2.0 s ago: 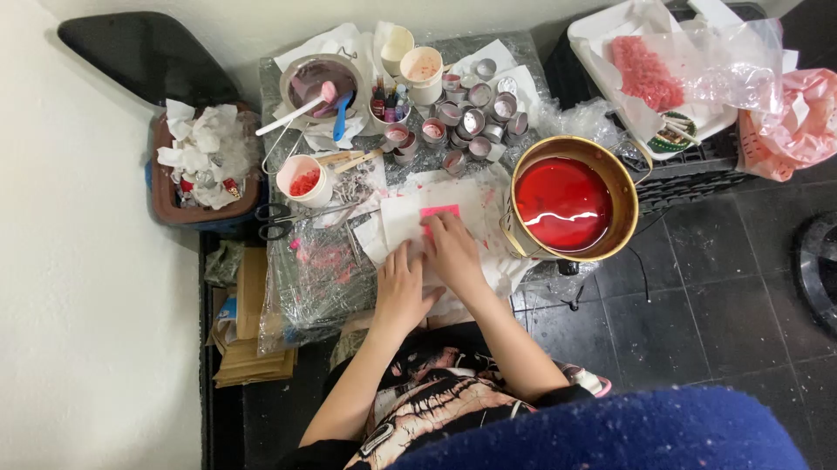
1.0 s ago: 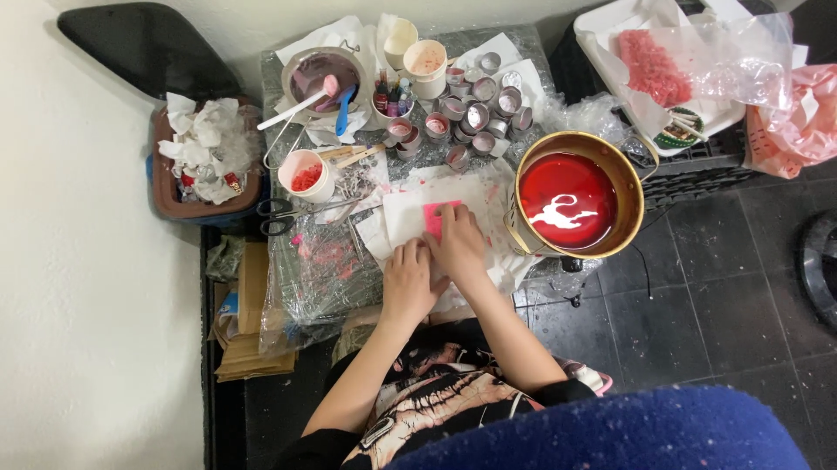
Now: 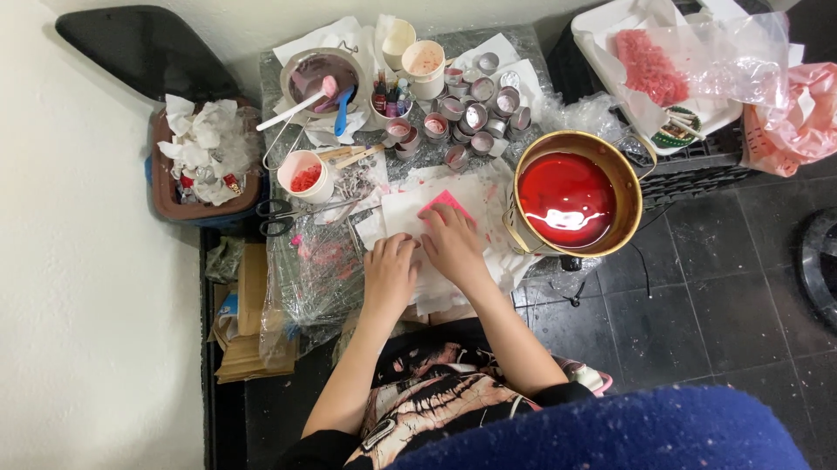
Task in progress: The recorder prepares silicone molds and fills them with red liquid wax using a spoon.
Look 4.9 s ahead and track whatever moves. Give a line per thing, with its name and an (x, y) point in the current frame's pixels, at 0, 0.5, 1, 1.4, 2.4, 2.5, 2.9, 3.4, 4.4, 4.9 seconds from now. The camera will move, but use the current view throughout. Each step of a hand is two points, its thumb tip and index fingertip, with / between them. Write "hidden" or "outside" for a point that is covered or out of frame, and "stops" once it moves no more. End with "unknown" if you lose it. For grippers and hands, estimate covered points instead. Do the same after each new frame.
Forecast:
blue silicone spatula: (341, 112) (341, 112) (341, 112) (342, 115) (384, 144) (387, 146) (406, 197) (439, 216) (666, 260) (671, 258)
white plastic spoon with pink wax coating: (297, 108) (297, 108) (297, 108) (318, 95) (296, 80) (288, 80) (300, 159) (347, 163) (369, 197) (369, 197)
left hand: (419, 267)/(415, 245) (419, 256)/(414, 240) (374, 217)/(367, 204) (323, 121)/(318, 101) (291, 108)/(291, 100) (287, 114)/(288, 105) (309, 202)/(311, 180) (350, 202)/(351, 178) (584, 207)/(587, 196) (587, 192)/(588, 188)
right hand: (425, 238)/(423, 215) (417, 223)/(410, 215) (386, 194)/(392, 163) (333, 138)/(330, 118) (397, 168)/(393, 159) (405, 171)/(399, 161) (443, 209)/(431, 205) (488, 242)/(466, 229) (734, 291)/(690, 269) (731, 287)/(689, 265)

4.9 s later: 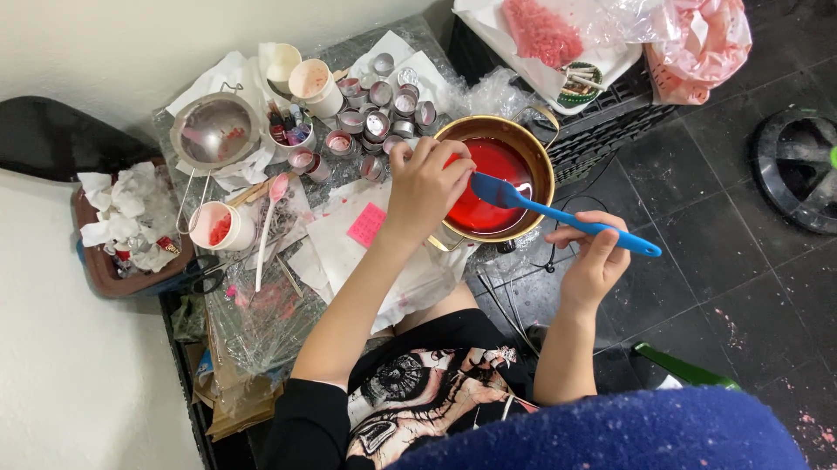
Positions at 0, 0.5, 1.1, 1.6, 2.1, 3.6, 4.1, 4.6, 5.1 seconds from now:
pink silicone mold: (369, 226) (369, 226) (369, 226) (369, 226) (369, 226) (358, 242) (350, 252) stops
blue silicone spatula: (562, 217) (569, 214) (570, 213) (568, 214) (565, 218) (547, 216) stops
left hand: (468, 172)/(468, 168) (468, 177)/(468, 172) (464, 185)/(456, 182) (465, 187)/(466, 178) (466, 190)/(456, 190) (361, 240)/(349, 217) (349, 249)/(331, 233) (340, 250)/(333, 231) (336, 246)/(334, 229)
right hand: (615, 234)/(582, 219) (623, 230)/(590, 216) (619, 227)/(588, 213) (616, 226)/(585, 215) (607, 226)/(579, 218) (585, 221)/(562, 215) stops

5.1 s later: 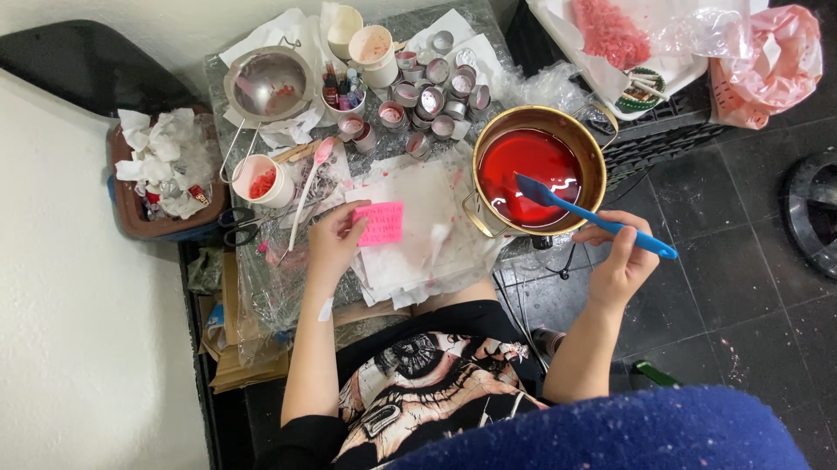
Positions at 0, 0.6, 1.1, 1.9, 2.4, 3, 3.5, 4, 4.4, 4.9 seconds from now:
pink silicone mold: (378, 223) (384, 194) (416, 193) (392, 197) (395, 195) (446, 177) (529, 173) (570, 180) stops
blue silicone spatula: (591, 218) (583, 209) (576, 213) (575, 212) (564, 202) (558, 196) (567, 202) stops
left hand: (366, 221)/(366, 203) (370, 199)/(361, 181) (392, 196)/(387, 179) (377, 200)/(369, 183) (379, 196)/(372, 178) (423, 170)/(421, 158) (498, 170)/(484, 142) (458, 159)/(469, 145) (379, 205)/(378, 186) (402, 227)/(388, 222)
right hand: (630, 225)/(605, 217) (609, 232)/(591, 220) (597, 229)/(584, 220) (597, 224)/(590, 216) (587, 232)/(607, 223) (585, 206)/(609, 191) (548, 181)/(557, 160) (588, 185)/(596, 176) stops

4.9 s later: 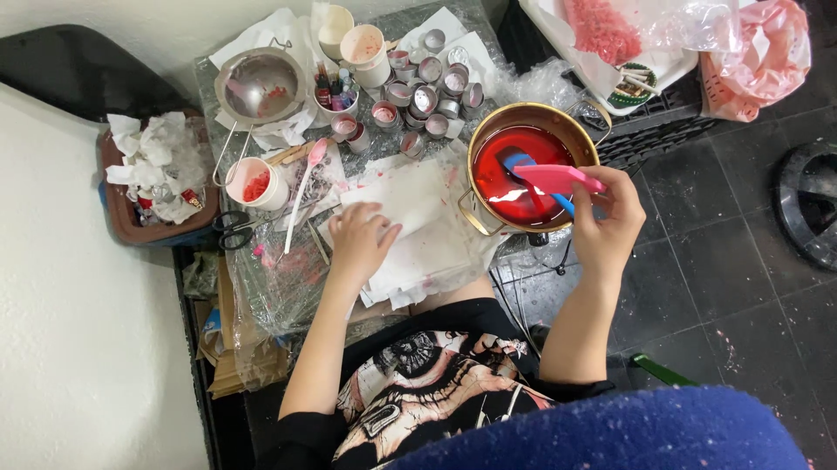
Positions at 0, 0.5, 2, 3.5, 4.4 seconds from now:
pink silicone mold: (557, 179) (557, 178) (560, 182) (513, 147) (511, 161)
blue silicone spatula: (560, 200) (560, 200) (560, 200) (562, 204) (610, 199)
left hand: (397, 227)/(384, 222) (345, 217)/(331, 198) (409, 231)/(392, 189) (503, 142)/(496, 140) (500, 146)/(498, 137)
right hand: (576, 180)/(586, 171) (577, 179)/(586, 168) (577, 184)/(587, 174) (578, 237)/(595, 211) (648, 208)/(651, 199)

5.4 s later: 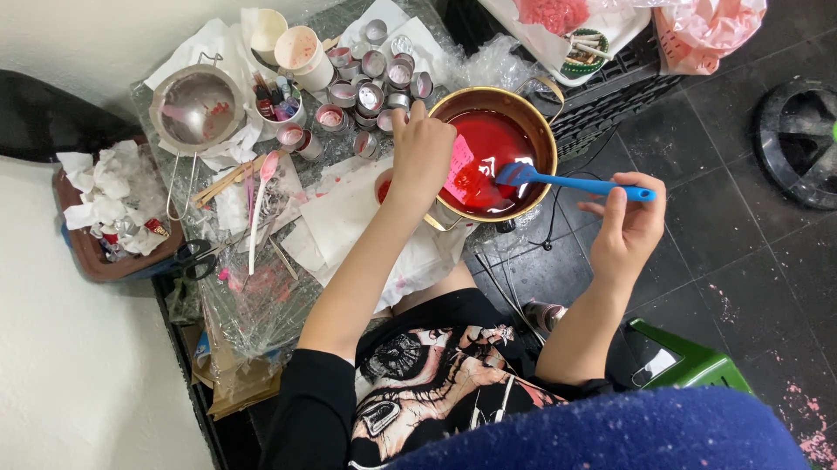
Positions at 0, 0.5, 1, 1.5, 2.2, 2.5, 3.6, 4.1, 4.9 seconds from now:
blue silicone spatula: (575, 184) (580, 183) (548, 184) (562, 182) (558, 183) (560, 186) (555, 178) (554, 170) (534, 173)
paper cup of red wax bits: (386, 189) (386, 189) (386, 189) (386, 189) (386, 189) (386, 189) (368, 198) stops
left hand: (443, 138)/(444, 146) (432, 140)/(431, 138) (427, 214)/(425, 198) (441, 228)/(434, 215) (429, 214)/(415, 192) (378, 186)/(372, 163) (396, 218)/(357, 173) (401, 224)/(363, 178) (398, 223)/(361, 180)
right hand: (616, 186)/(619, 178) (624, 185)/(626, 177) (603, 186)/(601, 178) (612, 182)/(611, 178) (610, 186)/(609, 182) (615, 188)/(612, 183) (613, 179)/(613, 173) (610, 175)/(620, 169) (589, 180)/(596, 173)

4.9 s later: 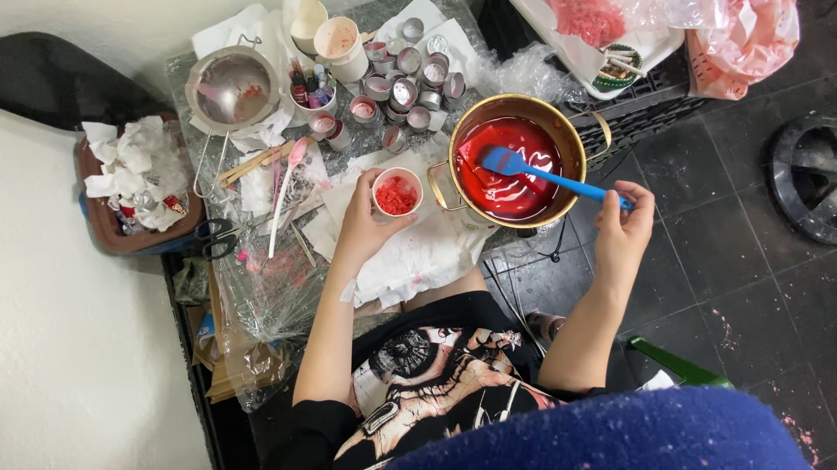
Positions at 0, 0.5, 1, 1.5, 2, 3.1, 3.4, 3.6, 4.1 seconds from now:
paper cup of red wax bits: (396, 193) (389, 188) (363, 194) (243, 179) stops
left hand: (416, 218)/(384, 172) (412, 208)/(377, 170) (379, 205)/(339, 182) (272, 184)/(205, 173) (268, 198)/(246, 180) (481, 144)/(505, 129) (436, 135)/(454, 134) (410, 151)/(420, 148) (354, 210)/(329, 194)
right hand: (611, 191)/(619, 184) (620, 193)/(656, 187) (408, 224)/(402, 213) (394, 218)/(398, 213) (402, 219)/(400, 216) (407, 247)/(406, 228) (421, 231)/(418, 217) (410, 225)/(407, 206) (403, 215)/(403, 210)

